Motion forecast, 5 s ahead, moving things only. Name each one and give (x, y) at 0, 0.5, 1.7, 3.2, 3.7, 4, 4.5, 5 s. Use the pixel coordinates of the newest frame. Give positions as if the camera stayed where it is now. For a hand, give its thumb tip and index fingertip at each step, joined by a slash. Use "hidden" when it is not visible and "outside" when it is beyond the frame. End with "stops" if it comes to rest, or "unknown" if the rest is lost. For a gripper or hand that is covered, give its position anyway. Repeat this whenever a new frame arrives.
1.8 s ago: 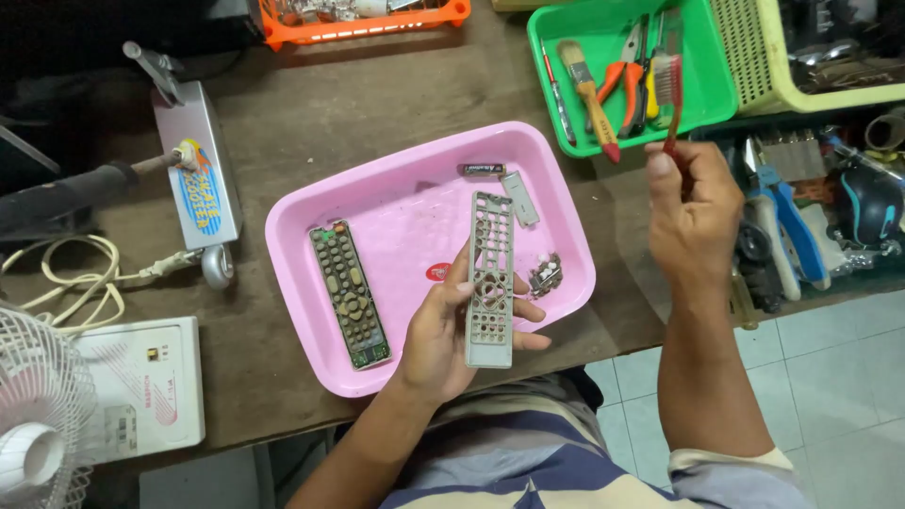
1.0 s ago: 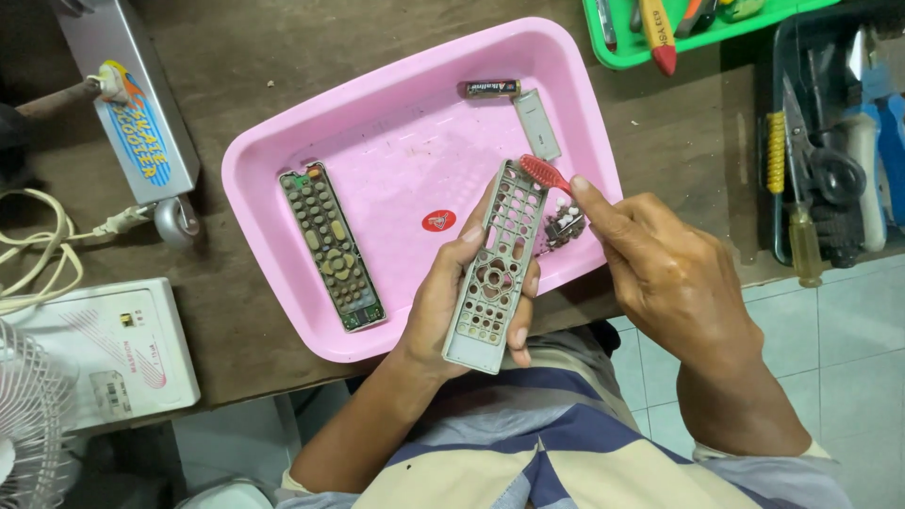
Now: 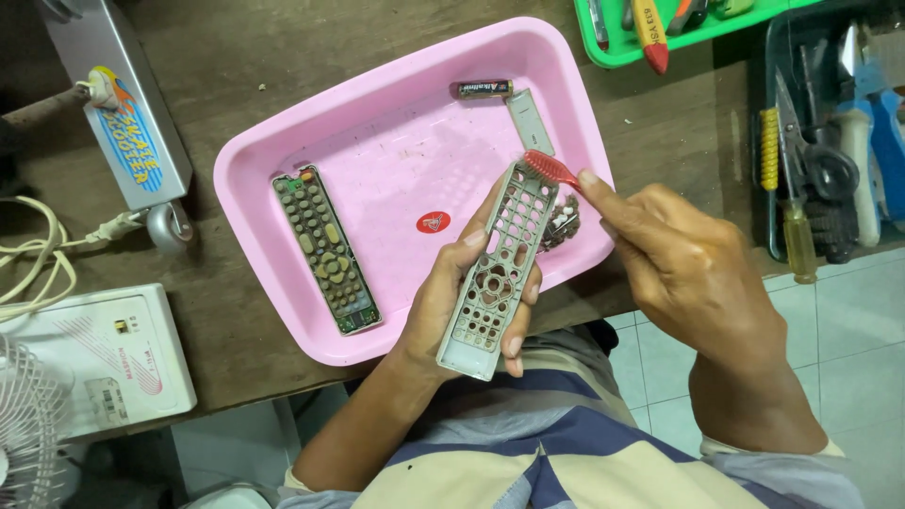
gray remote control faceplate: (498, 269) (501, 274) (510, 285) (511, 284) (518, 289) (515, 292) (495, 282) (532, 245)
red toothbrush: (577, 184) (585, 210) (573, 245) (599, 202) (620, 204) (625, 174) (611, 150) (653, 107)
left hand: (485, 235)/(514, 173) (485, 238)/(518, 178) (498, 252)/(528, 188) (511, 240)/(560, 185) (510, 251)/(549, 194) (506, 257)/(546, 199) (481, 245)/(524, 187) (458, 239)/(467, 184)
right hand: (618, 225)/(587, 180) (641, 248)/(595, 201) (639, 279)/(582, 240) (685, 238)/(595, 188) (707, 256)/(634, 199) (698, 234)/(644, 174) (667, 208)/(624, 143) (607, 153)/(601, 170)

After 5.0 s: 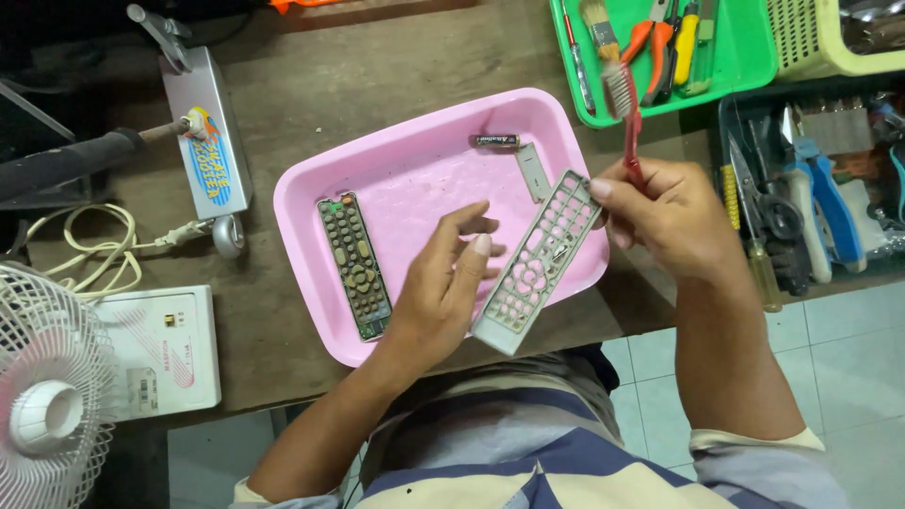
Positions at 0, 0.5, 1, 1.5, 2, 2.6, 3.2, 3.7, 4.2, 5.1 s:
gray remote control faceplate: (537, 262) (502, 240) (485, 231) (456, 266) (519, 329) (540, 349) (541, 339) (544, 343) (549, 348) (548, 356)
red toothbrush: (632, 153) (553, 125) (542, 127) (597, 277) (631, 250) (666, 290) (630, 336) (624, 327) (653, 331) (674, 315)
left hand: (480, 242)/(487, 205) (463, 150)/(486, 136) (493, 164)/(519, 149) (431, 203)/(460, 190) (469, 257)/(522, 232) (496, 282)/(551, 258) (503, 289)/(549, 272) (505, 288)/(547, 271) (514, 284)/(556, 261) (521, 278)/(569, 276)
right hand: (598, 187)/(593, 201) (537, 160)/(535, 173) (529, 159)/(516, 151) (589, 294)/(587, 266) (634, 267)/(647, 214) (633, 284)/(648, 261) (604, 313)/(597, 309) (588, 312)/(585, 298) (608, 323)/(603, 307) (633, 300)/(639, 286)

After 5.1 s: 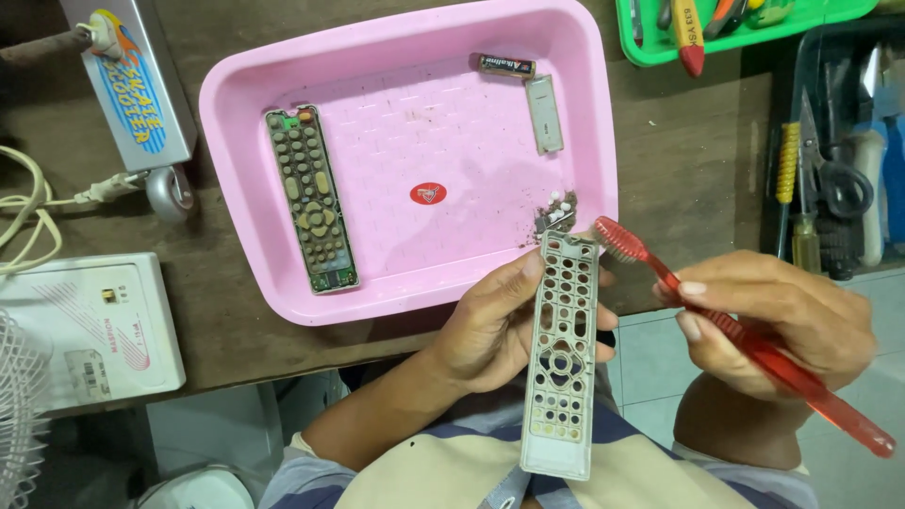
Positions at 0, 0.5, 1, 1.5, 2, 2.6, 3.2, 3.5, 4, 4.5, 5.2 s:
gray remote control faceplate: (563, 355) (555, 349) (543, 329) (539, 272) (544, 210) (525, 198) (530, 206) (533, 202) (522, 198) (525, 209) (529, 208)
red toothbrush: (730, 328) (731, 322) (749, 329) (667, 283) (634, 244) (602, 248) (609, 247) (655, 248) (641, 271) (592, 275) (588, 281)
left hand: (537, 262)/(593, 259) (530, 252)/(599, 243) (527, 248)/(578, 235) (526, 193)/(574, 181) (515, 139)/(562, 108) (481, 134)/(526, 93) (489, 150)/(525, 106) (496, 145)/(534, 95) (480, 142)/(517, 90) (484, 149)/(520, 111) (489, 151)/(523, 112)
right hand: (677, 302)/(688, 287) (659, 306)/(660, 285) (681, 304)/(695, 286) (619, 276)/(621, 258) (593, 231)/(603, 214) (571, 242)/(575, 226) (573, 241)/(579, 224) (614, 239)/(622, 218) (599, 262)/(604, 244) (559, 268)/(564, 251) (552, 267)/(558, 251)

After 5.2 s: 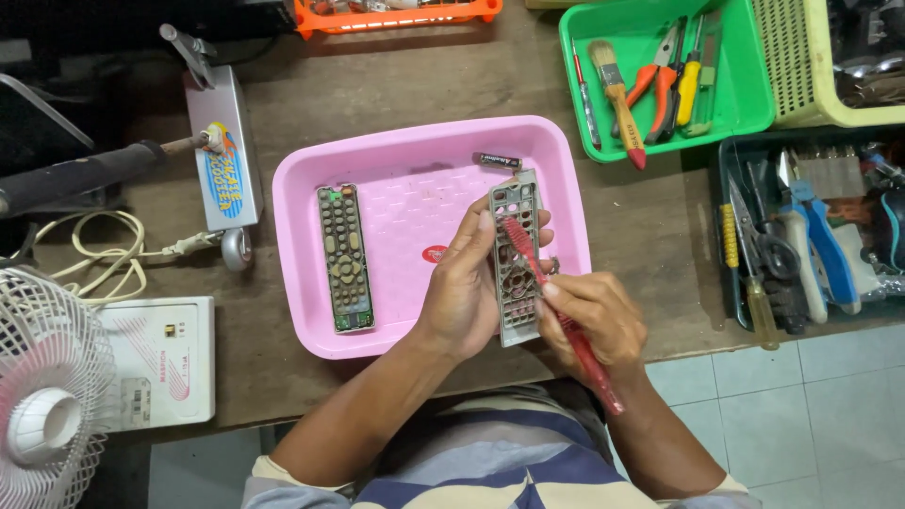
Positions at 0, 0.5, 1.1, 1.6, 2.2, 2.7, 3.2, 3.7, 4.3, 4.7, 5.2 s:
red toothbrush: (563, 314) (563, 302) (585, 323) (577, 332) (570, 312) (579, 327) (556, 335) (570, 291) (546, 253) stops
right hand: (534, 304)/(539, 290) (540, 290)/(544, 281) (554, 309)/(560, 294) (544, 310)/(551, 301) (543, 289)/(551, 279) (550, 300)/(558, 290) (532, 321)/(527, 310) (577, 327)/(562, 308) (554, 289)/(544, 251) (559, 283)/(547, 248) (562, 291)/(550, 258)

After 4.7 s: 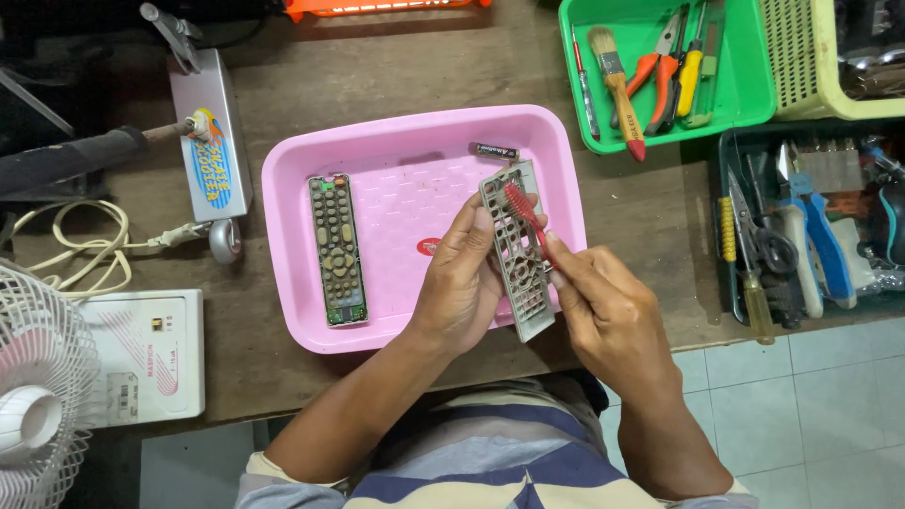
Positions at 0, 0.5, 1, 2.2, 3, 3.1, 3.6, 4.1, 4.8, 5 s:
red toothbrush: (544, 243) (547, 249) (558, 247) (566, 261) (540, 278) (550, 272) (529, 280) (540, 292) (549, 284) (567, 293)
left hand: (486, 219)/(509, 185) (489, 219)/(513, 188) (496, 214)/(520, 184) (500, 215)/(526, 187) (486, 226)/(526, 208) (482, 219)/(528, 202) (477, 220)/(524, 201) (476, 217)/(523, 203) (482, 218)/(527, 207) (482, 214)/(526, 197)
right hand: (558, 276)/(545, 241) (560, 285)/(549, 251) (571, 277)/(558, 246) (575, 293)/(565, 257) (553, 319)/(548, 277) (563, 309)/(557, 267) (544, 327)/(537, 281) (558, 331)/(543, 282) (570, 320)/(549, 278) (585, 329)/(569, 284)

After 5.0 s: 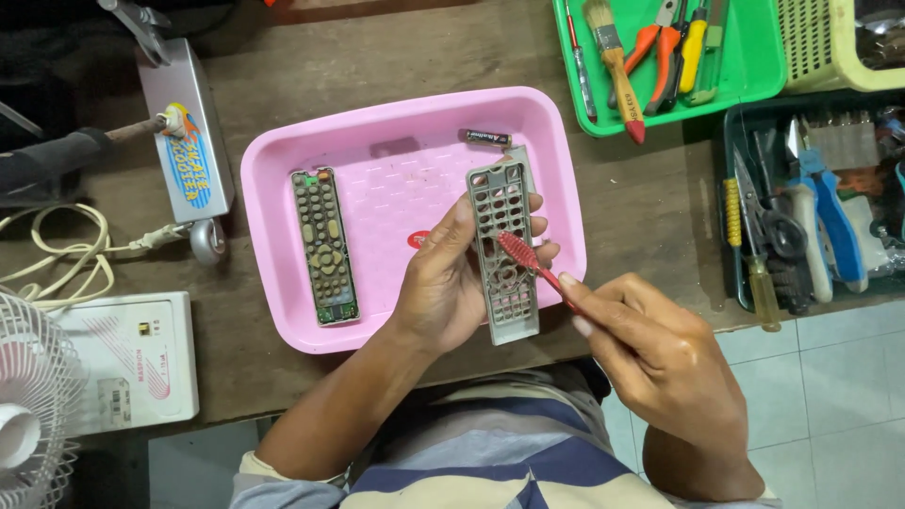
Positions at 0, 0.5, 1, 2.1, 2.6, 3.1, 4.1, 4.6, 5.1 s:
gray remote control faceplate: (505, 253) (501, 249) (500, 249) (504, 250) (562, 234) (585, 233) (521, 273) (505, 276) (514, 265)
red toothbrush: (560, 288) (549, 258) (535, 249) (587, 278) (629, 273) (648, 271) (620, 273) (588, 310) (560, 276)
left hand: (468, 207)/(515, 187) (464, 204)/(512, 195) (464, 209)/(508, 190) (462, 204)/(508, 184) (449, 197)/(507, 166) (481, 197)/(495, 255) (506, 286)/(521, 210) (468, 263)/(520, 211) (477, 236)/(538, 227)
right hand: (580, 325)/(561, 280) (559, 295)/(555, 253) (545, 286)/(542, 247) (566, 307)/(575, 259) (602, 293)/(608, 275) (626, 291)/(628, 265) (601, 290)/(605, 251) (596, 341)/(595, 295) (577, 315)/(564, 270)

